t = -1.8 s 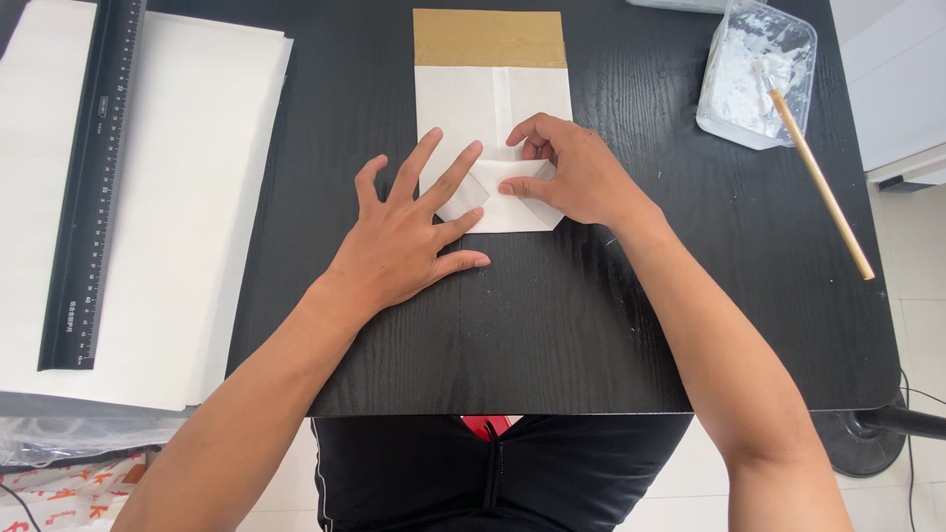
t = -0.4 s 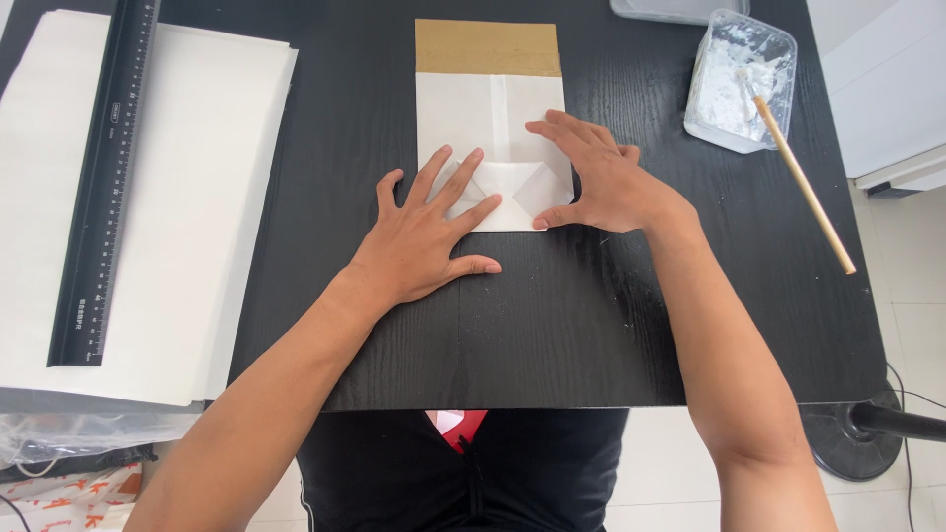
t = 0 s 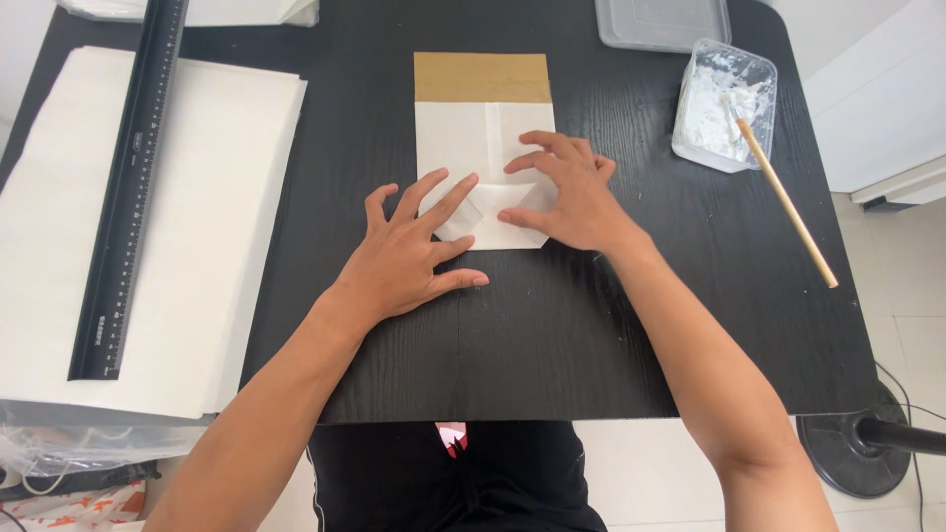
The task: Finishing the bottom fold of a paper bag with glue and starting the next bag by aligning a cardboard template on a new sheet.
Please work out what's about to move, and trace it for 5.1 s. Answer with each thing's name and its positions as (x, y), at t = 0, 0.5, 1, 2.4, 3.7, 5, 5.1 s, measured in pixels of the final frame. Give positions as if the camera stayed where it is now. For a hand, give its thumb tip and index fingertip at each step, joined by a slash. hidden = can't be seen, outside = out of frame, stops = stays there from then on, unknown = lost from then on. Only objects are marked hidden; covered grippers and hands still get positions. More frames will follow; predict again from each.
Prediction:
white paper bag: (486, 171) (490, 168) (488, 173) (491, 185) (525, 323) (448, 497) (442, 485)
brown cardboard template: (482, 78) (486, 77) (484, 81) (486, 89) (535, 210) (320, 469) (308, 460)
left hand: (493, 285)/(468, 251) (482, 275)/(452, 260) (467, 232)/(470, 170) (448, 212)/(464, 204) (491, 446)/(499, 398) (270, 489)/(222, 506) (251, 478)/(206, 501)
right hand: (502, 221)/(507, 176) (490, 212)/(497, 189) (503, 215)/(503, 195) (534, 224)/(533, 198) (579, 469)/(571, 468) (500, 523)/(519, 498) (492, 519)/(525, 479)

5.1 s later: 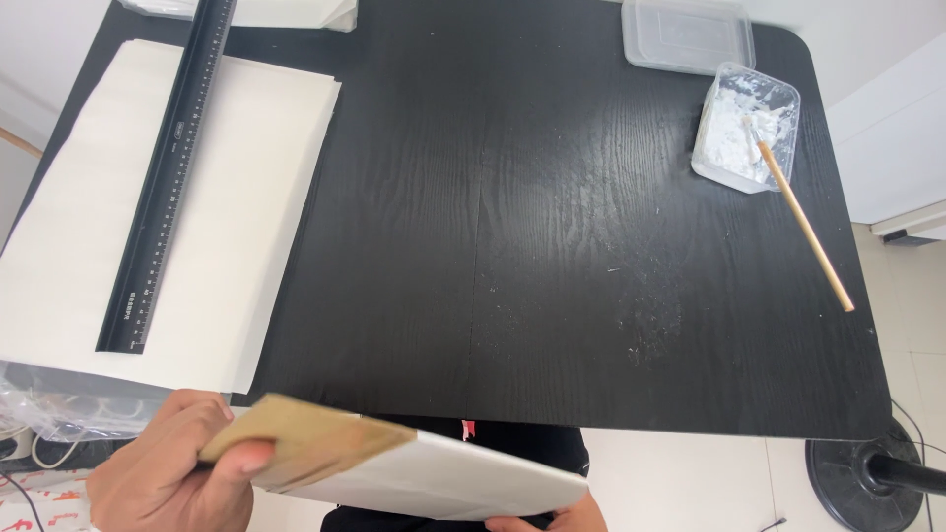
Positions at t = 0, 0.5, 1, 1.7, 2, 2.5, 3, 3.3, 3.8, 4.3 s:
white paper bag: (443, 482) (430, 466) (427, 453) (619, 186) (407, 33) outside outside outside outside outside
brown cardboard template: (318, 443) (304, 431) (301, 405) (456, 234) stops
black metal ruler: (171, 154) (171, 154) (171, 154) (171, 154) (170, 116) (116, 96) (140, 94) (163, 107) stops
left hand: (267, 452)/(221, 473) (251, 433)/(206, 465) (235, 398)/(225, 419) (295, 200)/(293, 202) (207, 143)/(162, 83) (142, 114)/(103, 59) (167, 114)/(141, 64) (185, 123)/(164, 77) (188, 127)/(170, 83) (188, 119)/(179, 88)
right hand: (490, 524)/(525, 487) (512, 502)/(512, 471) (511, 492)/(506, 463) (716, 245)/(768, 217) (508, 50)/(521, 50) outside (298, 24)/outside (301, 22)/outside (298, 26)/outside (299, 29)/outside

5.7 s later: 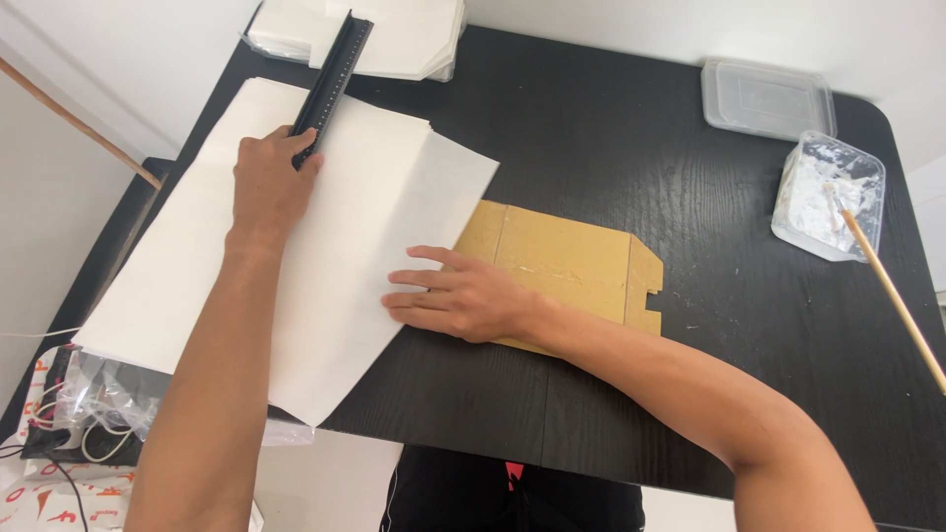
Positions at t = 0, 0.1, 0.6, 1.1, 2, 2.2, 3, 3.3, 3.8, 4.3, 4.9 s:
brown cardboard template: (554, 273) (554, 273) (554, 273) (704, 406) (716, 219) (644, 215) (604, 253) (597, 245) (598, 240) (596, 234) (593, 233)
black metal ruler: (303, 148) (304, 150) (300, 140) (287, 168) stops
white paper sheet: (347, 251) (375, 256) (488, 300) (531, 264) (586, 331) (581, 327) (595, 355) (592, 345) (598, 337) (605, 333) (610, 326)
left hand: (313, 160)/(307, 136) (314, 160)/(307, 136) (326, 169)/(327, 145) (519, 254)/(508, 219) (565, 284)/(565, 286) (550, 264)/(549, 262) (526, 254)/(520, 231) (531, 237)/(528, 214) (531, 248)/(528, 216) (533, 244)/(529, 208) (528, 240)/(528, 206)
right hand: (410, 325)/(395, 316) (439, 336)/(425, 328) (577, 383)/(571, 360) outside/(673, 415) (775, 226)/(755, 230) (679, 222)/(674, 149) (689, 276)/(692, 253) (676, 264)/(671, 228) (679, 259)/(666, 221) (679, 263)/(665, 224) (671, 267)/(665, 226)

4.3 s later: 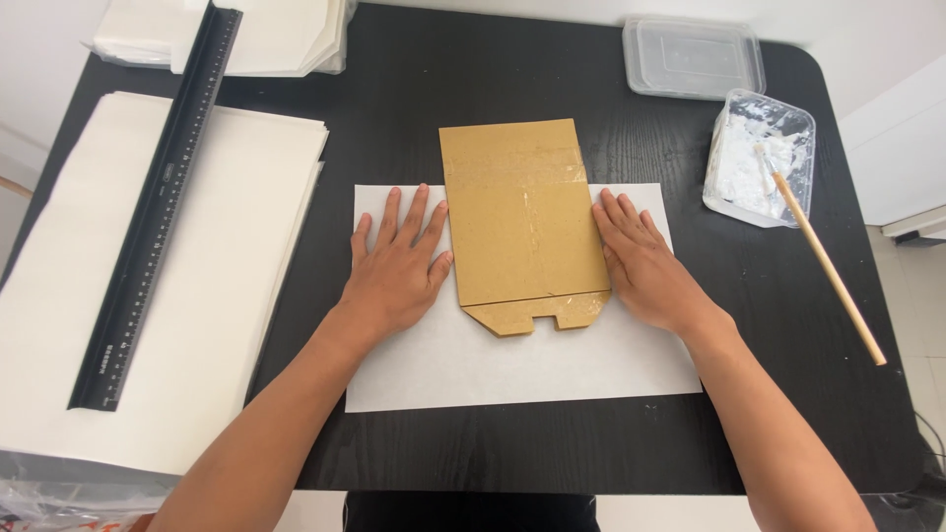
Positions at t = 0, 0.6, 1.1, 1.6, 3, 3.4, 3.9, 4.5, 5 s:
left hand: (447, 249)/(444, 206) (442, 245)/(442, 204) (445, 253)/(441, 216) (445, 254)/(442, 217) (438, 240)/(438, 206) (435, 245)/(442, 219) (434, 249)/(442, 232) (438, 246)/(442, 221) (439, 243)/(440, 209)
right hand: (608, 248)/(592, 206) (597, 255)/(589, 210) (597, 254)/(589, 209) (597, 256)/(587, 212) (588, 258)/(587, 214) (588, 257)/(584, 215) (592, 258)/(583, 228) (592, 263)/(584, 226) (588, 264)/(583, 221)

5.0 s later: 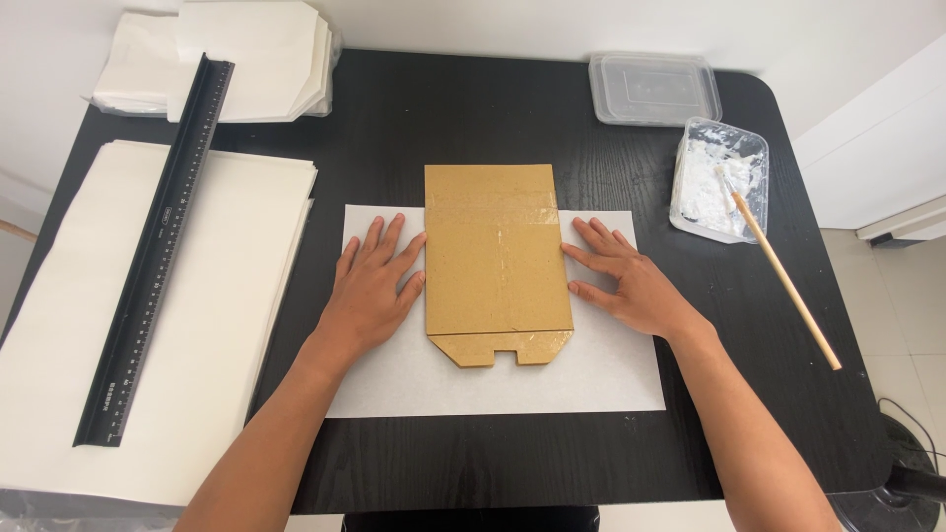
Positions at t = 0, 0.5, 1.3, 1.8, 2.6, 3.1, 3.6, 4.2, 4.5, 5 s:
brown cardboard template: (495, 262) (493, 266) (491, 265) (489, 262) (488, 265) (513, 301) stops
white paper sheet: (494, 378) (494, 378) (494, 378) (494, 378) (494, 378) (494, 378) (495, 383) (529, 385) stops
left hand: (423, 272)/(424, 239) (427, 274)/(426, 250) (425, 269)/(427, 238) (425, 270)/(427, 243) (425, 270)/(427, 243) (408, 270)/(373, 225) (392, 274)/(376, 230) (470, 248)/(454, 242) (512, 265)/(505, 274) (466, 257)/(439, 234)

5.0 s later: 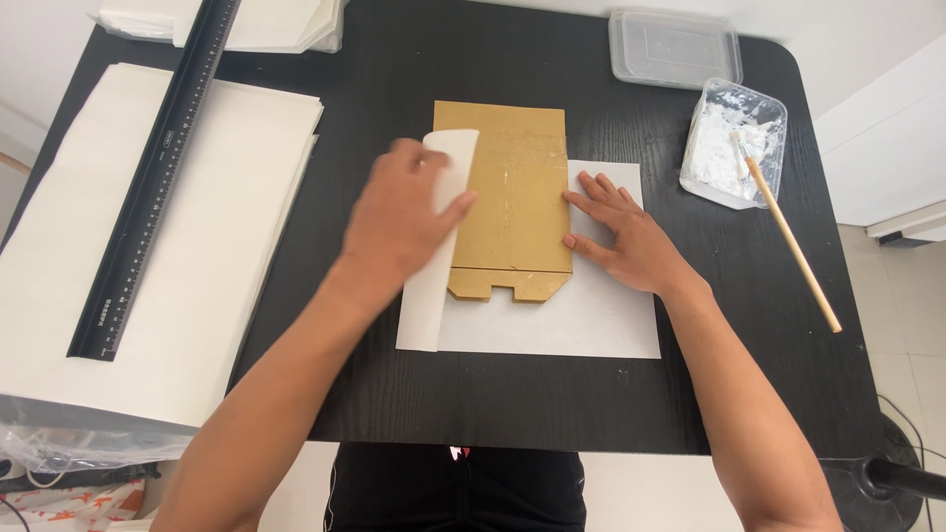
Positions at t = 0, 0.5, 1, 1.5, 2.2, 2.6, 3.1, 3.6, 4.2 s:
white paper sheet: (520, 315) (517, 316) (532, 315) (533, 315) (517, 293) (522, 296) (524, 293) (529, 291) (521, 273)
left hand: (466, 197)/(440, 174) (418, 196)/(407, 226) (501, 213)/(494, 224) (501, 219)/(498, 225) (465, 237)/(487, 238) (469, 255)/(495, 250) (472, 259)/(496, 251) (480, 259)/(501, 250) (486, 262)/(498, 221)
right hand: (557, 241)/(560, 196) (557, 240)/(562, 194) (557, 242)/(566, 192) (558, 239)/(564, 193) (556, 231)/(557, 194) (577, 211)/(605, 165) (587, 217)/(617, 145) (627, 202)/(635, 214) (522, 248)/(535, 258)

